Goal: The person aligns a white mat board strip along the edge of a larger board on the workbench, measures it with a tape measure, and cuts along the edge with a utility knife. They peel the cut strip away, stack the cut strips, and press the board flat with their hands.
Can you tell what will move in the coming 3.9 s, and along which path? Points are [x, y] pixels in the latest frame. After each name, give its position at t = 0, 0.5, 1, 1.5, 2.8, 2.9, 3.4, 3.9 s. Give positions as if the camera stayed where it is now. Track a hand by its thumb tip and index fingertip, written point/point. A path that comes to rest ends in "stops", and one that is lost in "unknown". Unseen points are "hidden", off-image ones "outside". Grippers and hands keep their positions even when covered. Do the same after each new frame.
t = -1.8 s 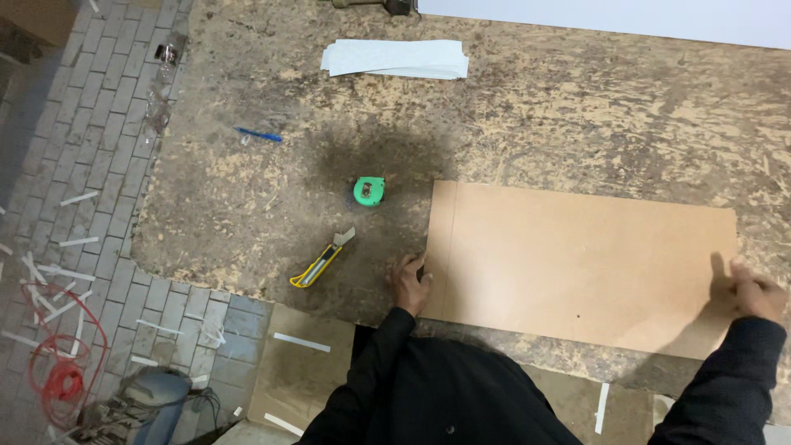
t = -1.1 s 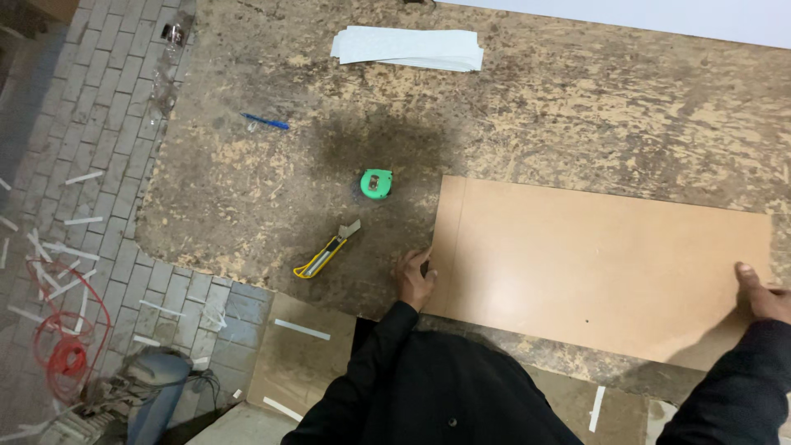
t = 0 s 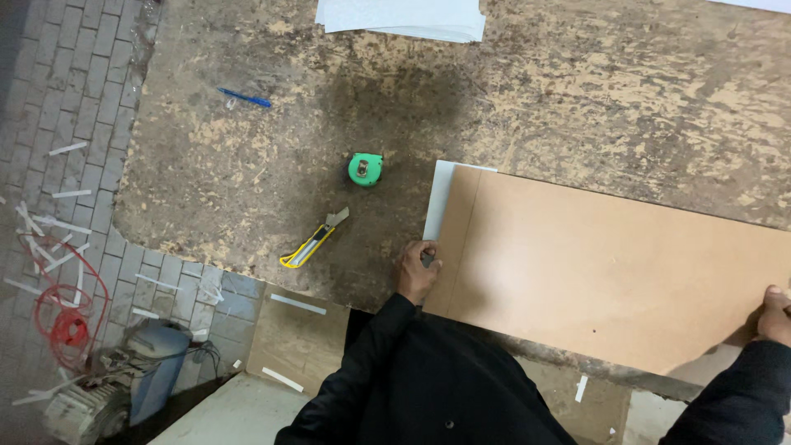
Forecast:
right hand: [778, 270]/[769, 269] [772, 265]/[766, 268] [768, 263]/[777, 264] [759, 261]/[760, 256] [752, 262]/[766, 256] [750, 262]/[764, 256] [740, 261]/[755, 256] [732, 257]/[749, 253]

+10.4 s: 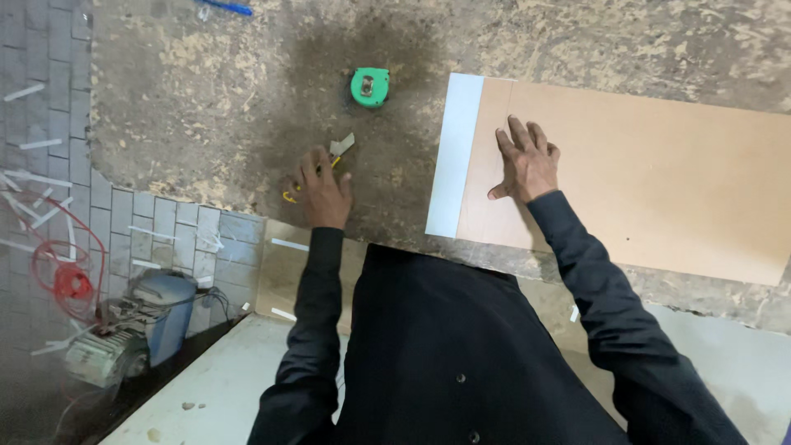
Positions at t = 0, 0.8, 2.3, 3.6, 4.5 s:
yellow utility knife: [321, 168] [467, 108] [452, 255] [472, 104] [451, 230]
left hand: [351, 178]/[330, 153] [475, 132]/[465, 96] [457, 269]/[453, 233] [481, 132]/[469, 93] [458, 244]/[455, 208]

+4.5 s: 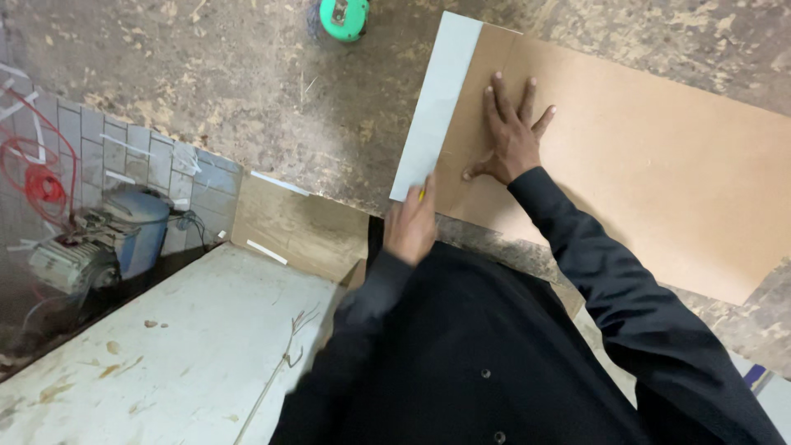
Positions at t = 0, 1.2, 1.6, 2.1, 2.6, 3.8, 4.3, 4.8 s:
large brown board: [620, 163] [620, 163] [620, 163] [620, 163] [620, 163] [635, 179] [676, 197] [679, 197]
yellow utility knife: [421, 195] [467, 53] [466, 56] [410, 242] [268, 79] [238, 70] stops
white mat strip: [436, 109] [436, 109] [436, 109] [436, 109] [436, 109] [279, 127] [276, 128] [269, 140]
left hand: [426, 212]/[428, 173] [472, 83]/[470, 33] [477, 80]/[471, 46] [413, 255]/[412, 220] [276, 103]/[266, 55] [321, 80]/[322, 71] [315, 82]/[320, 68] [305, 105]/[312, 100]
right hand: [467, 183]/[490, 91] [467, 181]/[488, 89] [466, 181]/[490, 87] [469, 181]/[493, 87] [445, 75]/outside [476, 188]/[465, 122] [506, 133]/[540, 72] [517, 88]/[544, 25]

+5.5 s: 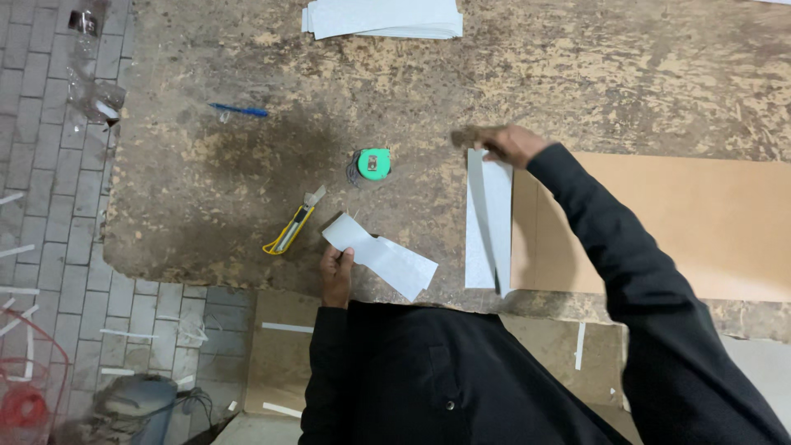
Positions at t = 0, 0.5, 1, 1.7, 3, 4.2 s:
stack of white strips: [383, 17] [383, 17] [383, 17] [383, 17] [383, 17] [384, 47]
white mat strip: [381, 256] [393, 260] [414, 248] [440, 219] [383, 12] hidden
white mat strip: [498, 220] [494, 211] [480, 226] hidden hidden hidden
left hand: [351, 244]/[353, 240] [368, 256]/[367, 247] [397, 245]/[397, 229] [441, 237]/[430, 208] [341, 43]/[340, 29] [357, 67]/[358, 19]
right hand: [480, 159]/[477, 148] [483, 175]/[476, 133] [453, 191]/[452, 167] [441, 207]/[464, 168] [461, 69]/[470, 56] [412, 70]/[411, 18]

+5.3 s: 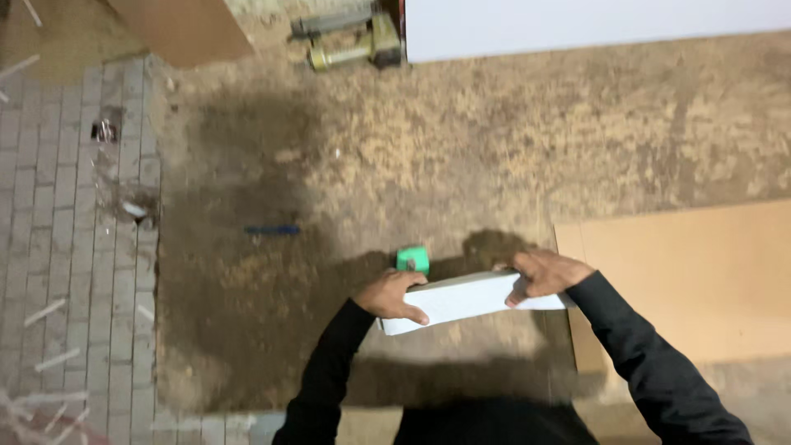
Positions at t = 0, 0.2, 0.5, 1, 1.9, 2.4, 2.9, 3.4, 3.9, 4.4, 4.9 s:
stack of white strips: [467, 299] [464, 345] [454, 344] [455, 341] [488, 324] [488, 328] [488, 330] [488, 328] [484, 329] stops
left hand: [423, 320]/[420, 285] [420, 358]/[415, 337] [411, 354]/[399, 334] [418, 365]/[411, 342] [492, 343]/[480, 306] [472, 351]/[465, 329] [455, 346]/[452, 330] [462, 347]/[450, 336] [431, 345]/[416, 337] [442, 348]/[427, 342] [463, 349]/[457, 342]
right hand: [510, 303]/[496, 268] [504, 358]/[488, 322] [497, 353]/[483, 320] [495, 350]/[485, 320] [496, 306]/[474, 307] [476, 320]/[470, 312] [479, 319]/[466, 312] [472, 324]/[465, 313] [471, 323]/[464, 313] stops

